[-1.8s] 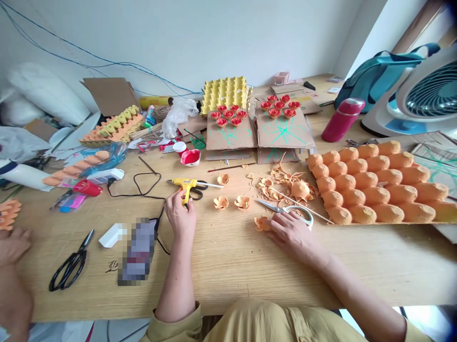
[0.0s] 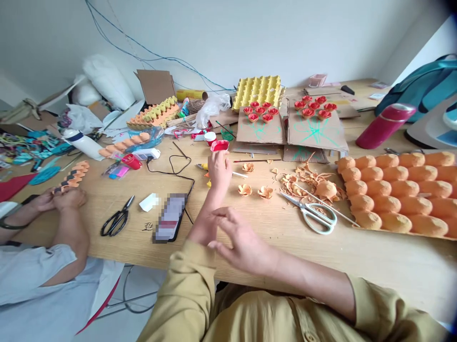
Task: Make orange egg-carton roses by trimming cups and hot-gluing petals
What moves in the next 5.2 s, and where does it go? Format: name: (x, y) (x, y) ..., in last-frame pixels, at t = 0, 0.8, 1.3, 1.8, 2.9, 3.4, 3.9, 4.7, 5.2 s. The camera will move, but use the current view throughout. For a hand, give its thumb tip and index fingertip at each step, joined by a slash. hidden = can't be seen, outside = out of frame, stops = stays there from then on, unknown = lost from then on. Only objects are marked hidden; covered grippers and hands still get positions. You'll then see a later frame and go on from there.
yellow hot glue gun: (206, 167) (206, 167) (206, 167) (206, 167) (318, 199) (366, 203) (449, 211) (322, 205) (307, 196)
left hand: (225, 162)/(229, 156) (186, 170)/(189, 165) (197, 171)/(197, 171) (217, 180)/(209, 179) (313, 226)/(314, 218) (344, 269)/(338, 246) (307, 234)/(312, 233) (269, 198)/(270, 187) (264, 198)/(265, 186)
right hand: (213, 246)/(208, 226) outside/(166, 316) outside/(174, 322) (237, 267)/(228, 268) (312, 212)/(297, 202) unknown

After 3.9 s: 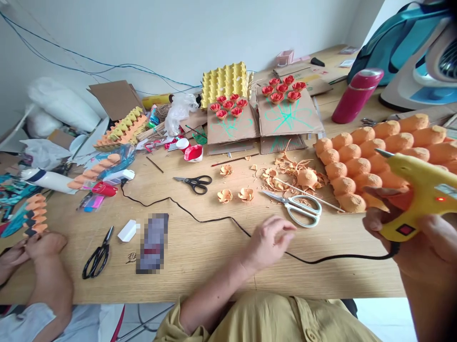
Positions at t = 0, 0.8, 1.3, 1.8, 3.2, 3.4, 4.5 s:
yellow hot glue gun: (426, 188) (307, 197) (291, 191) (289, 183) (289, 192) (289, 192) (291, 195)
orange egg-carton petal cup: (246, 195) (246, 195) (245, 195) (247, 197) (266, 202) (265, 202) (269, 210)
left hand: (291, 234)/(295, 232) (251, 200)/(250, 188) (246, 200)/(244, 188) (249, 202)/(246, 190) (266, 213)/(267, 207) stops
right hand: (422, 207)/(395, 189) (295, 205)/(288, 197) (277, 198)/(273, 197) (275, 190)/(271, 190) (270, 201)/(274, 201) stops

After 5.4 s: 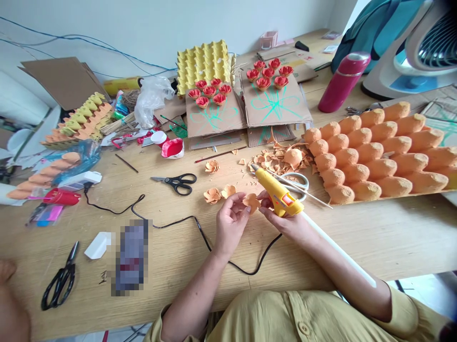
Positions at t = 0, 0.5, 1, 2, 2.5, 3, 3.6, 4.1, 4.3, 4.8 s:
yellow hot glue gun: (278, 193) (273, 196) (269, 194) (280, 204) (271, 206) (269, 205) (272, 208) stops
orange egg-carton petal cup: (251, 202) (255, 206) (259, 212) stops
left hand: (252, 205)/(246, 196) (253, 210)/(251, 205) (253, 216)/(254, 209) (256, 217)/(258, 212) (257, 218)/(259, 214) (255, 216)/(259, 213) (256, 217)/(260, 215) stops
right hand: (260, 208)/(261, 199) (260, 210)/(258, 202) (261, 206)/(263, 204) (274, 216)/(275, 215) (266, 215)/(266, 215) (262, 216)/(266, 215) (267, 216)/(267, 215) stops

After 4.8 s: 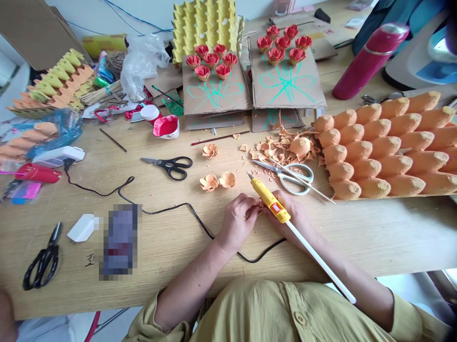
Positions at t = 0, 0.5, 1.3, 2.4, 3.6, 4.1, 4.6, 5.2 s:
yellow hot glue gun: (271, 200) (272, 201) (282, 199) (288, 210) (288, 213) (289, 214) (296, 210) (310, 185)
orange egg-carton petal cup: (260, 206) (260, 206) (260, 203) (246, 194) stops
left hand: (256, 207)/(260, 209) (258, 210)/(259, 210) (254, 209)/(259, 207) (246, 199)/(247, 195) stops
right hand: (267, 209)/(269, 209) (266, 208)/(268, 208) (269, 208)/(265, 207) (278, 223)/(272, 221) (277, 221)/(277, 224) (277, 222)/(284, 227) (282, 222)/(286, 225) (299, 192)/(288, 198)

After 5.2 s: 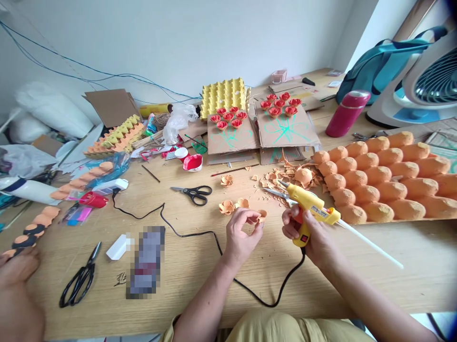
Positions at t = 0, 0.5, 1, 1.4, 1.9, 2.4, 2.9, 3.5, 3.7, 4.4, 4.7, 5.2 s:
yellow hot glue gun: (311, 206) (293, 211) (289, 211) (289, 210) (290, 209) (300, 218) (296, 219) (307, 209) (318, 209) (298, 213) stops
orange egg-carton petal cup: (260, 217) (269, 222) (269, 221) (270, 222) (267, 222) (264, 229) (264, 228) (272, 231) (268, 228) (268, 223) (274, 229) (280, 232)
left hand: (259, 222)/(260, 219) (268, 227)/(269, 224) (267, 227)/(270, 225) (269, 228)/(271, 225) (267, 229)/(268, 226) (266, 232)/(268, 232) (264, 232)/(266, 233) (271, 235)/(274, 236) (267, 233)/(269, 232) (269, 230)/(269, 227) (275, 233)/(274, 228) (274, 233)/(281, 226)
right hand: (303, 212)/(295, 218) (274, 222)/(279, 220) (274, 221)/(278, 220) (274, 223)/(278, 220) (274, 221)/(276, 222) (281, 227)/(283, 228) (281, 229)/(279, 228) (282, 217)/(291, 220) (291, 216)/(298, 215) (276, 224)/(282, 225) (278, 226)/(281, 227) (281, 224)/(284, 222)

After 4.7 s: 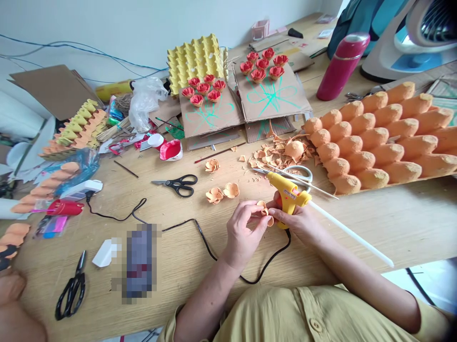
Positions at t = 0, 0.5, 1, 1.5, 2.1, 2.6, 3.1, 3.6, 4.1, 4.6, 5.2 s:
yellow hot glue gun: (288, 193) (290, 191) (289, 192) (301, 194) (306, 194) (303, 199) (294, 216) (286, 219) stops
orange egg-carton petal cup: (265, 213) (271, 216) (267, 214) (256, 206) (260, 211) (268, 216) (246, 202) stops
left hand: (267, 217)/(265, 212) (266, 217)/(272, 209) (266, 217)/(267, 210) (255, 211)/(259, 201) (260, 214)/(265, 202) (266, 218)/(274, 207) (247, 204)/(250, 194) stops
right hand: (269, 210)/(273, 209) (272, 207)/(275, 203) (273, 205)/(274, 203) (282, 203)/(278, 202) (280, 204)/(286, 205) (274, 209)/(283, 208) (278, 225)/(277, 228) (270, 226)/(280, 233) (268, 227)/(279, 232) (270, 227)/(280, 232) (271, 227)/(284, 233)

